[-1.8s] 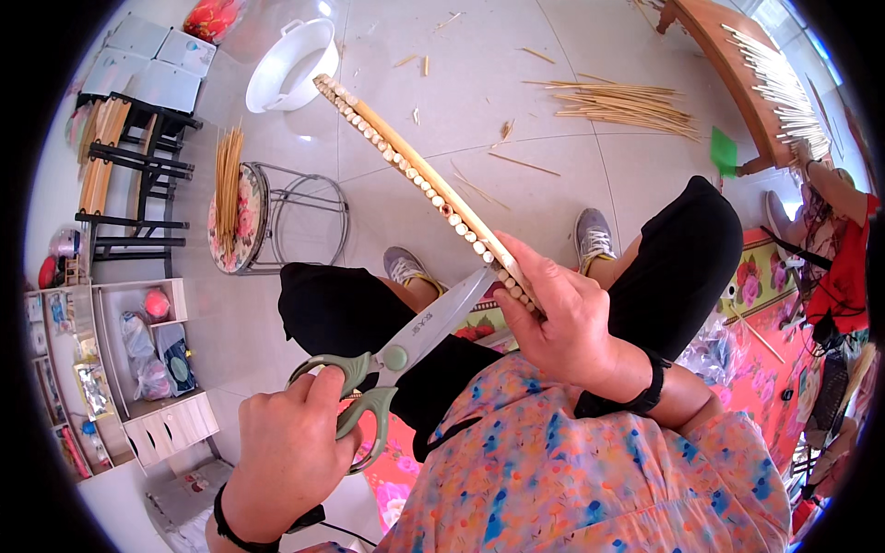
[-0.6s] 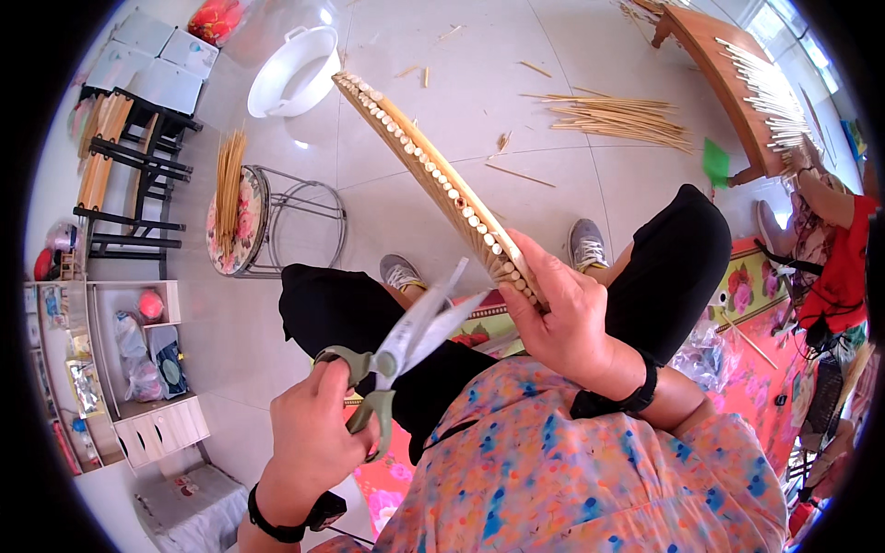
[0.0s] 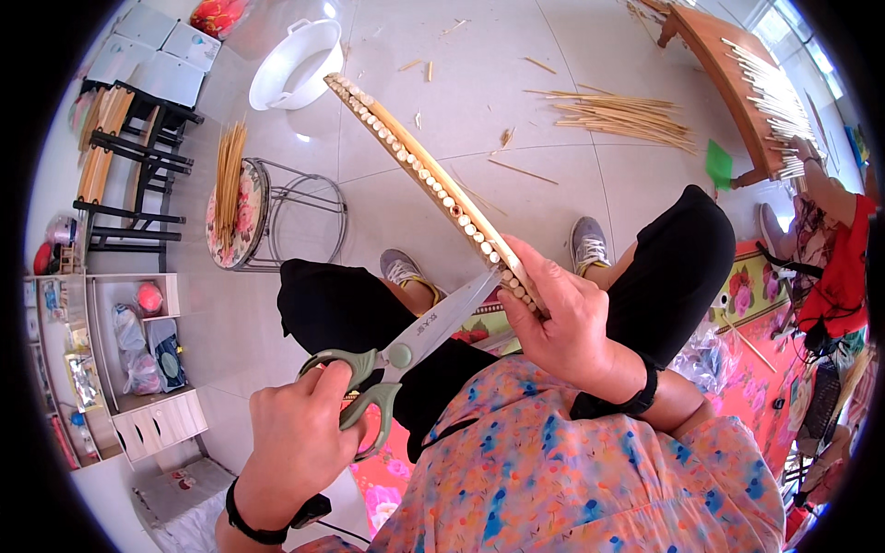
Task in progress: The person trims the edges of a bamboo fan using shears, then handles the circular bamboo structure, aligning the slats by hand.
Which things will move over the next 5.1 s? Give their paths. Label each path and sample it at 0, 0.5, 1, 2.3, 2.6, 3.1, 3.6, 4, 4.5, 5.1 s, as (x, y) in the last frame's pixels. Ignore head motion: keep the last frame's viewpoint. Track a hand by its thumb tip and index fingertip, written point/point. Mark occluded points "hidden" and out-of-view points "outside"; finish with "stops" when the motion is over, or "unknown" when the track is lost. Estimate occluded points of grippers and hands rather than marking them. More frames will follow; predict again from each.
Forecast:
green-handled scissors: (398, 355) (399, 353) (406, 333) (394, 344) (392, 343) (396, 348) (392, 350) (402, 350) stops
left hand: (358, 412)/(342, 387) (357, 412)/(340, 386) (344, 396)/(336, 356) (338, 394)/(330, 365) (337, 395)/(328, 366) (342, 398)/(334, 372) (365, 395)/(347, 366) (356, 403)/(345, 375) (359, 409)/(342, 387) (358, 415)/(339, 389)

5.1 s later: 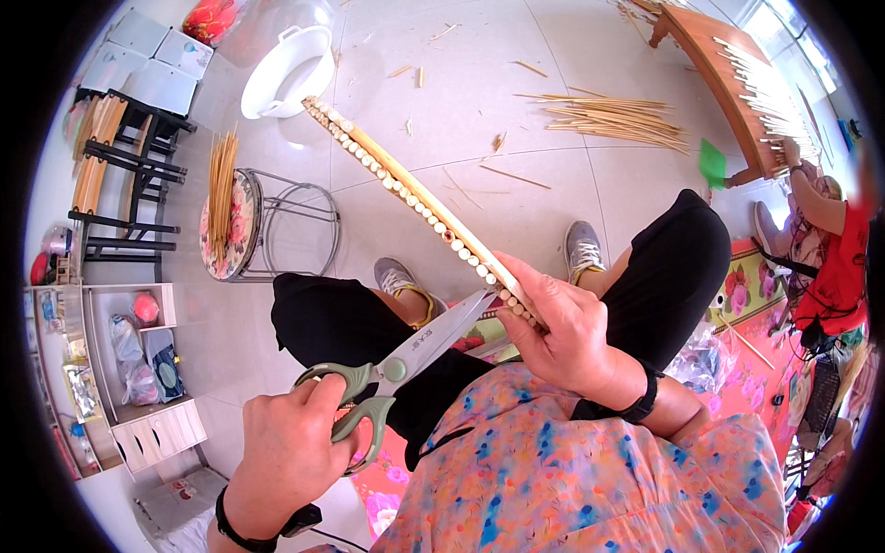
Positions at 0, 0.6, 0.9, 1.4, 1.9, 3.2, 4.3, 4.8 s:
round woven bamboo tray: (426, 207) (424, 208) (413, 215) (426, 205) (425, 205) (493, 180) stops
green-handled scissors: (393, 369) (391, 371) (388, 376) (384, 375) (399, 371) (428, 376) (470, 372) (441, 381)
left hand: (354, 428)/(335, 403) (350, 428)/(333, 405) (346, 433)/(327, 409) (357, 423)/(336, 393) (364, 426)/(340, 403) (418, 408)/(400, 380) (461, 384)/(454, 378) (448, 364)/(448, 359)
right hand: (503, 315)/(504, 255) (502, 317)/(503, 253) (499, 320)/(495, 260) (503, 314)/(507, 251) (503, 315)/(507, 253) (558, 263)/(573, 206) (553, 278)/(566, 221) (541, 286)/(556, 227)

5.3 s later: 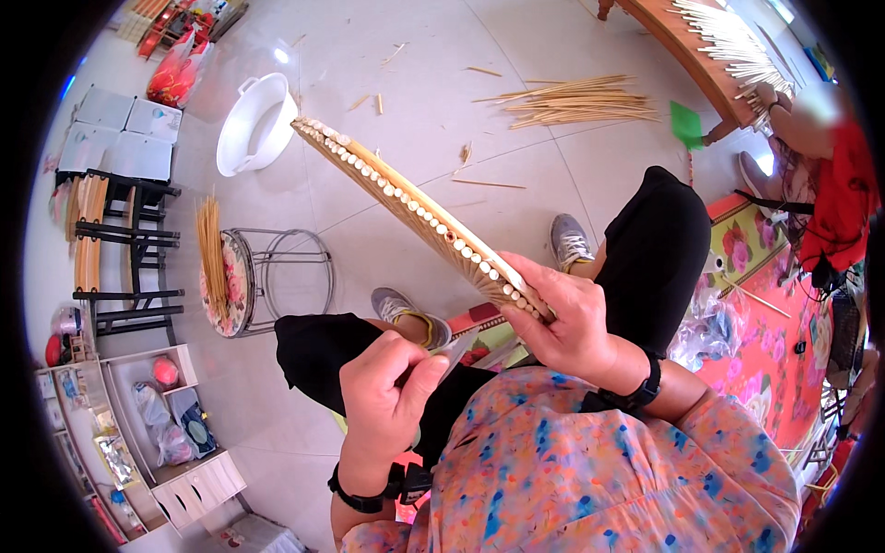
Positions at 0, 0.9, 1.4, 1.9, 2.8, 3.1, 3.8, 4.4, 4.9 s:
round woven bamboo tray: (426, 216) (426, 215) (419, 222) (421, 221) (411, 232) (409, 231) (403, 239) (408, 231) (404, 239)
green-handled scissors: (426, 376) (439, 373) (414, 358) (446, 387) (408, 372) (387, 378) (385, 378) (375, 380) (380, 386)
left hand: (446, 358)/(425, 369) (451, 333)/(430, 352) (469, 338)/(433, 343) (460, 340)/(456, 362) (476, 342)/(461, 330) (458, 327)/(438, 327) (459, 338)/(436, 339) (452, 327)/(432, 322) (459, 347)/(437, 348)
right hand: (504, 307)/(502, 253) (505, 313)/(501, 254) (502, 317)/(495, 260) (503, 317)/(496, 259) (496, 327)/(488, 269) (494, 326)/(486, 268) (493, 327)/(483, 274) (491, 321)/(486, 267) (489, 328)/(481, 276)

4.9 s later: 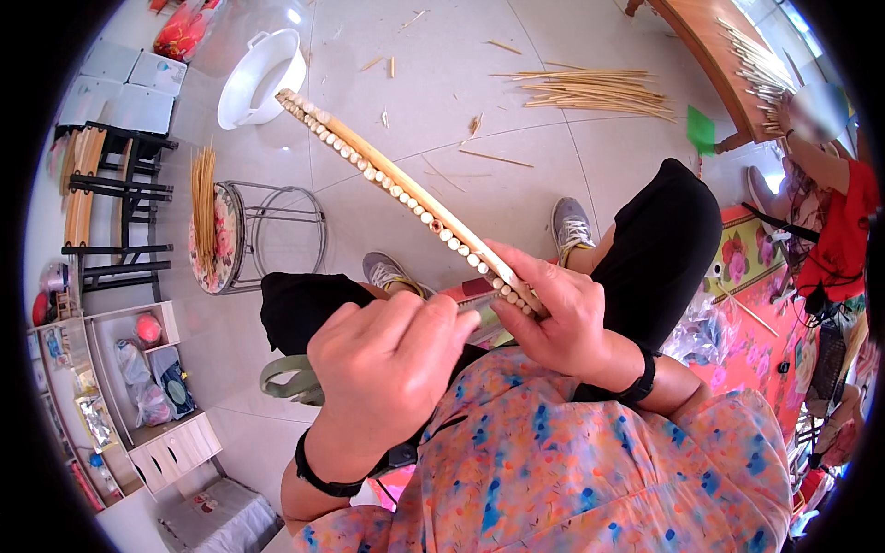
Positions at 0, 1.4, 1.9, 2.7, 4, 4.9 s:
green-handled scissors: (373, 353) (423, 346) (381, 355) (378, 354) (370, 360) (368, 365)
left hand: (463, 318)/(441, 316) (457, 320)/(465, 313) (439, 324)/(432, 314) (464, 306)/(454, 302) (449, 299)/(442, 301) (441, 309)/(438, 305)

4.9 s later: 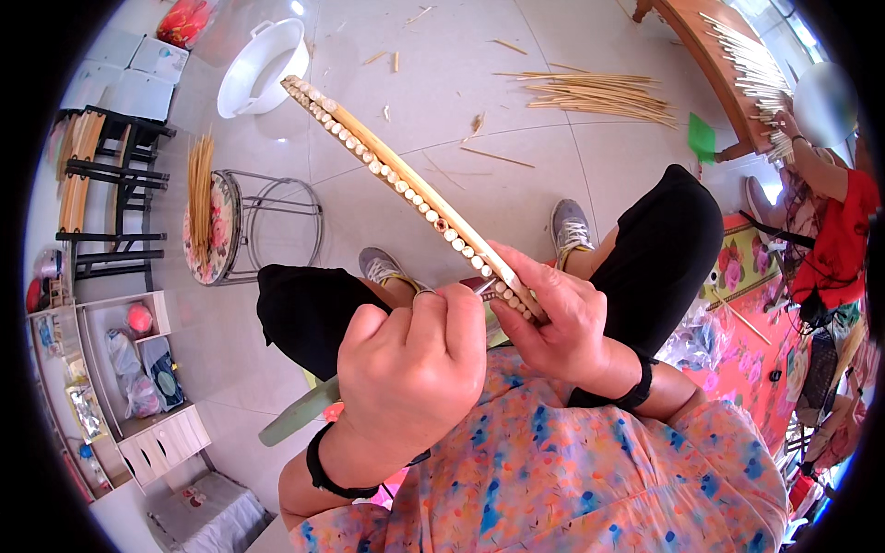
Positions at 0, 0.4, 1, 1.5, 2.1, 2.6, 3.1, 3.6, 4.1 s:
round woven bamboo tray: (418, 191) (408, 203) (413, 193) (425, 179) (425, 178) (461, 163) (444, 170) (438, 180) (450, 176)
green-handled scissors: (371, 362) (366, 368) (371, 359) (370, 356) (360, 351) (403, 369) (426, 388) (447, 393) (378, 357)
left hand: (447, 306)/(444, 302) (454, 315)/(444, 314) (457, 303)/(448, 311) (467, 294)/(452, 301) (444, 286)/(434, 285) (398, 349)/(403, 338) (411, 406)/(429, 390) (443, 433)/(437, 409) (403, 415)/(373, 375)
right hand: (494, 303)/(498, 245) (491, 309)/(492, 255) (488, 302)/(494, 244) (497, 296)/(510, 232) (497, 293)/(510, 230) (526, 267)/(540, 208) (516, 275)/(529, 217) (525, 280)/(536, 226) (524, 280)/(535, 228)

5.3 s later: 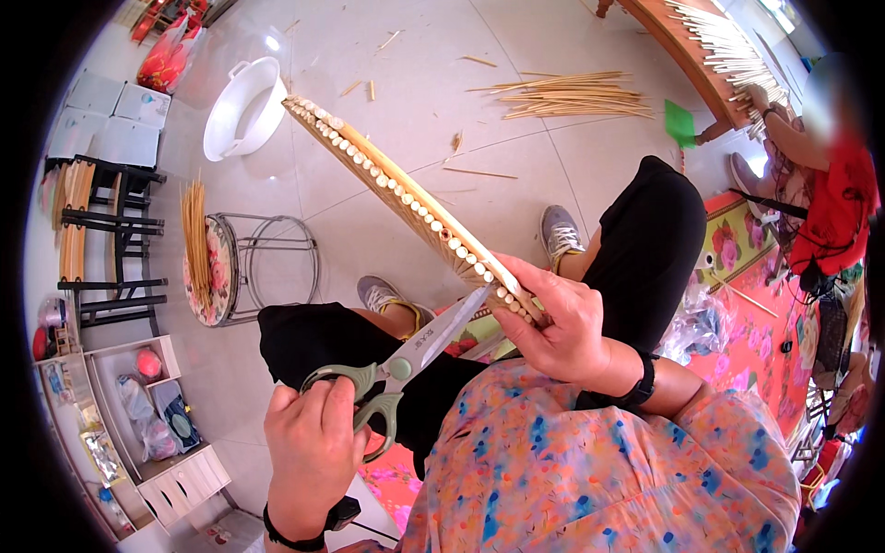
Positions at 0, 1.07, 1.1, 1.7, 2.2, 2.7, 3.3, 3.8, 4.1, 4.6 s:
round woven bamboo tray: (416, 206) (419, 201) (417, 203) (407, 213) (403, 219) (411, 211) (414, 202) (407, 210) (406, 212) (401, 218)
green-handled scissors: (398, 369) (380, 378) (380, 377) (386, 372) (369, 369) (386, 360) (369, 385) (383, 365) (381, 363) (372, 366)
left hand: (355, 427)/(348, 387) (344, 419)/(332, 386) (343, 421)/(334, 387) (342, 425)/(332, 389) (309, 407)/(304, 377) (326, 417)/(324, 376) (348, 421)/(328, 392) (341, 417)/(333, 381) (334, 415)/(328, 375) (311, 422)/(304, 378)

